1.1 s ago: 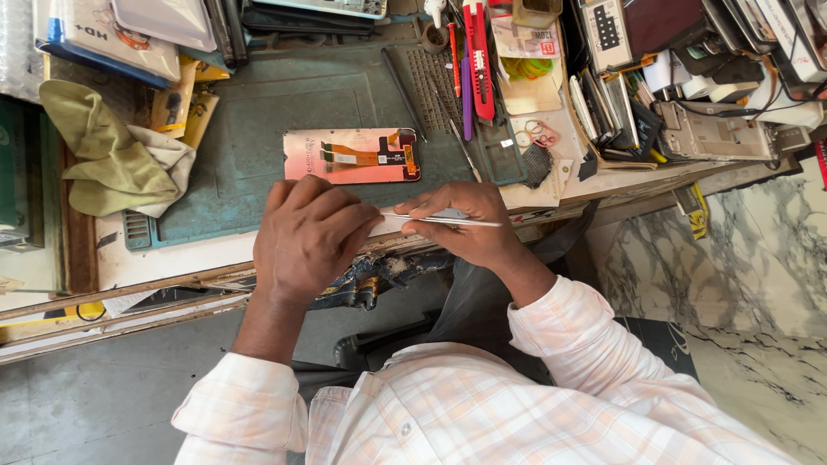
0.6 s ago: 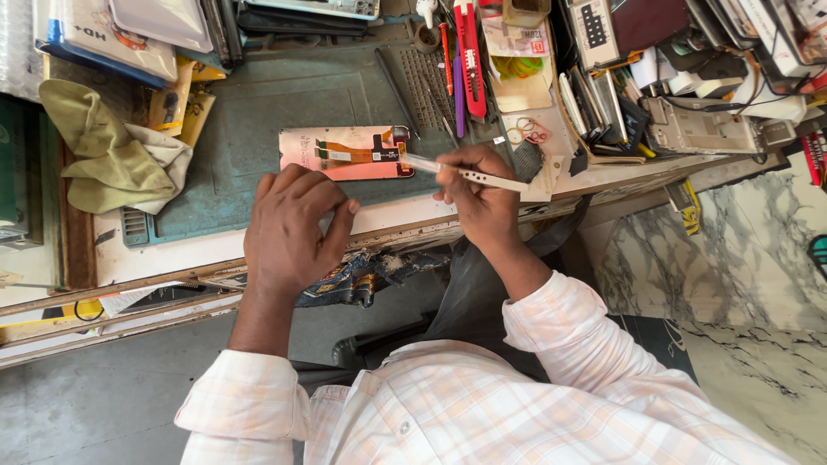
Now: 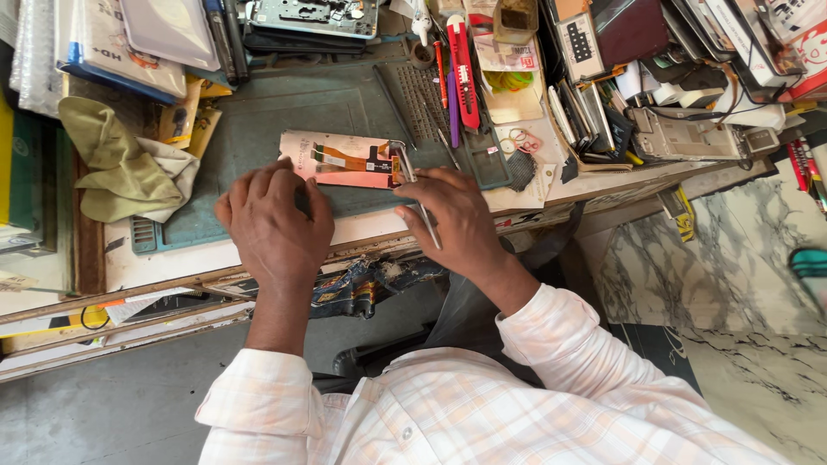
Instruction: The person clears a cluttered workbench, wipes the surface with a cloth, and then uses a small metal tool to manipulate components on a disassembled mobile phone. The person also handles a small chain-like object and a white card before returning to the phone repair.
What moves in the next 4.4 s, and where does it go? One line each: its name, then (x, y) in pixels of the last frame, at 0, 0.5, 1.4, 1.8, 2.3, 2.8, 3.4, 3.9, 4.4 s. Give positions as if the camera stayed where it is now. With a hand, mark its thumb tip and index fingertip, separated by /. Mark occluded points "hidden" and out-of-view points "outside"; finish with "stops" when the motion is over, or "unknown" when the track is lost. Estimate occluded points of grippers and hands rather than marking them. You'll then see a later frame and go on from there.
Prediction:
metal tweezers: (419, 196) (452, 188) (435, 183) (428, 186) (429, 177) (406, 177) (402, 182) (410, 179) (408, 176)
pink-backed phone display with flex cable: (342, 160) (371, 166) stops
left hand: (305, 184)/(298, 180) (320, 184)/(310, 174) (325, 187)/(318, 181) (323, 185)/(316, 177) (325, 184)/(316, 175) (325, 185)/(316, 179) (325, 185)/(312, 167) (322, 185)/(314, 179) (321, 181)/(314, 172)
right hand: (400, 210)/(402, 190) (432, 191)/(421, 164) (410, 193)/(413, 180) (406, 193)/(411, 181) (401, 189)/(403, 176) (377, 184)/(384, 175) stops

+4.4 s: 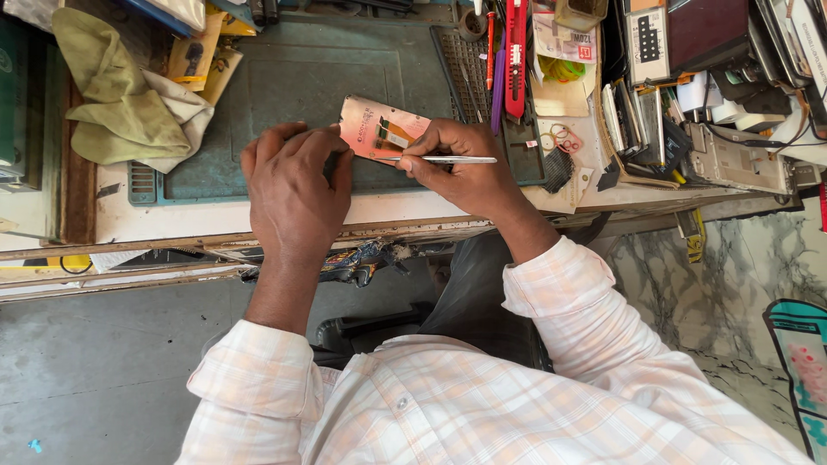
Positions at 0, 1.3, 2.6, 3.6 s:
metal tweezers: (438, 159) (438, 159) (486, 189) (496, 186)
left hand: (345, 151)/(338, 140) (344, 149)/(338, 141) (360, 196)/(344, 191) (408, 234)/(382, 166)
right hand: (404, 165)/(412, 159) (405, 165)/(414, 160) (470, 179)/(459, 166) (457, 188)/(462, 176)

